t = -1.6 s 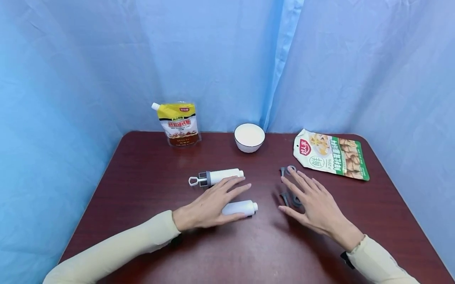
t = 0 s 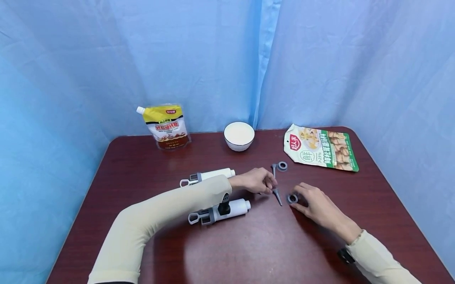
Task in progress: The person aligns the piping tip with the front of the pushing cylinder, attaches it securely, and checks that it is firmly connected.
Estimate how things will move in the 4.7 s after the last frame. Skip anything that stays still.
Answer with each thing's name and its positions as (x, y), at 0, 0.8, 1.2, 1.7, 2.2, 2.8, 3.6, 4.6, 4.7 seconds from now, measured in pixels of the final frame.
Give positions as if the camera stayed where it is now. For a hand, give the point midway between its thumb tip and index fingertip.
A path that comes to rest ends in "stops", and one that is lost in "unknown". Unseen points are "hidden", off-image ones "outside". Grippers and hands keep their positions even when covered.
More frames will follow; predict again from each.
gray piping tip: (277, 196) (276, 199) (275, 200) (272, 191) (267, 187) (264, 189) (266, 194) stops
gray screw ring: (292, 198) (292, 201) (292, 201) (288, 200) (281, 192) (271, 190) (260, 192) stops
left hand: (276, 188) (277, 193) (276, 194) (271, 188) (265, 186) (262, 184) (260, 191) (251, 195) (249, 196)
right hand: (293, 200) (293, 202) (292, 202) (290, 200) (284, 193) (274, 190) (263, 192) stops

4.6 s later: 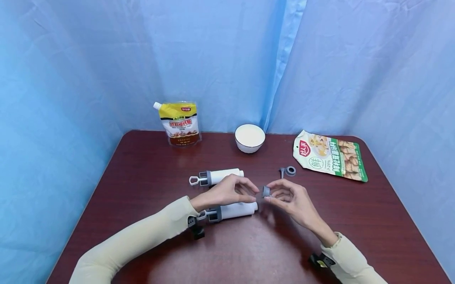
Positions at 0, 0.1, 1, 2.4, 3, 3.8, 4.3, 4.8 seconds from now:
gray piping tip: (275, 196) (275, 196) (278, 198) (276, 202) (272, 205) stops
gray screw ring: (267, 192) (267, 192) (269, 193) (266, 200) (262, 203) stops
left hand: (260, 196) (258, 197) (234, 209) (234, 204) (236, 206) stops
right hand: (270, 193) (270, 193) (272, 194) (269, 200) (265, 202) stops

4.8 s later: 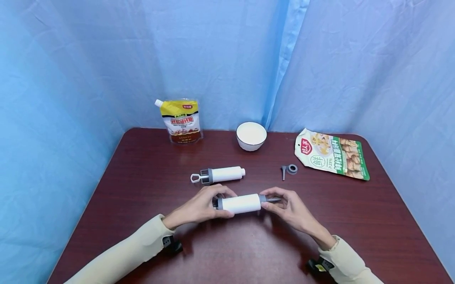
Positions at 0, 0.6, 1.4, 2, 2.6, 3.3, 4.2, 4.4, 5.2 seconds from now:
white piping cylinder with plunger: (231, 205) (233, 204) (234, 201) (233, 200) (234, 196) (233, 198) (232, 203) (232, 205) (231, 207)
gray piping tip: (273, 200) (275, 197) (276, 194) (275, 192) (276, 192) (276, 190) (273, 192) stops
gray screw ring: (262, 200) (264, 198) (265, 195) (264, 193) (265, 193) (265, 191) (263, 194) (263, 197) (262, 198)
right hand: (264, 199) (265, 196) (266, 193) (265, 192) (266, 190) (265, 190) (266, 193) stops

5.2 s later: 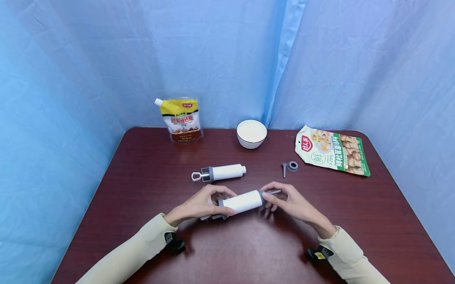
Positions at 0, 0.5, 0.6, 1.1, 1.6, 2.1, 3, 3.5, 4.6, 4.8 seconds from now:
gray piping tip: (274, 192) (272, 195) (272, 195) (273, 199) (271, 199) stops
left hand: (240, 205) (238, 206) (239, 206) (240, 207) (239, 209) (240, 208) (247, 198) (270, 181) (290, 164) (290, 165)
right hand: (266, 192) (264, 196) (264, 196) (264, 198) (264, 201) (264, 202) (271, 196) (290, 181) (297, 163) (296, 165)

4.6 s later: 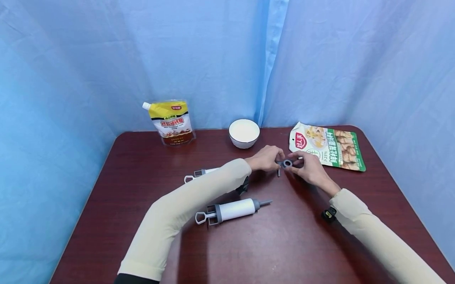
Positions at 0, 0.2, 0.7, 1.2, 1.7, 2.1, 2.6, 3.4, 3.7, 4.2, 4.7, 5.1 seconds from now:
gray piping tip: (279, 170) (280, 170) (277, 175) (277, 174) (274, 171) (268, 166) (264, 167) (255, 177) (253, 180) (256, 187) (255, 188) (255, 190)
gray screw ring: (287, 164) (287, 165) (288, 170) (289, 174) (289, 178) (285, 179) (279, 176) (266, 180) (260, 181) (254, 185) (248, 187) (247, 187)
left hand: (284, 162) (284, 164) (280, 168) (276, 171) (274, 168) (268, 164) (262, 165) (256, 175) (253, 178) (251, 184) (248, 188) (247, 188)
right hand: (291, 161) (290, 163) (290, 169) (290, 173) (292, 176) (289, 178) (283, 176) (270, 180) (265, 181) (259, 185) (253, 187) (251, 188)

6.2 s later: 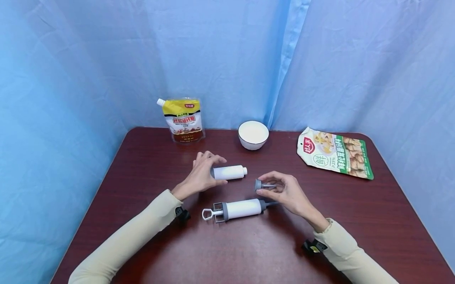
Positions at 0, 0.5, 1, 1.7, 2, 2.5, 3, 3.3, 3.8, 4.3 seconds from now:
white piping cylinder with plunger: (220, 174) (221, 173) (221, 174) (221, 178) (222, 183) (223, 189) (225, 190) stops
left hand: (230, 172) (227, 174) (226, 174) (227, 179) (228, 183) (230, 188) (231, 189) stops

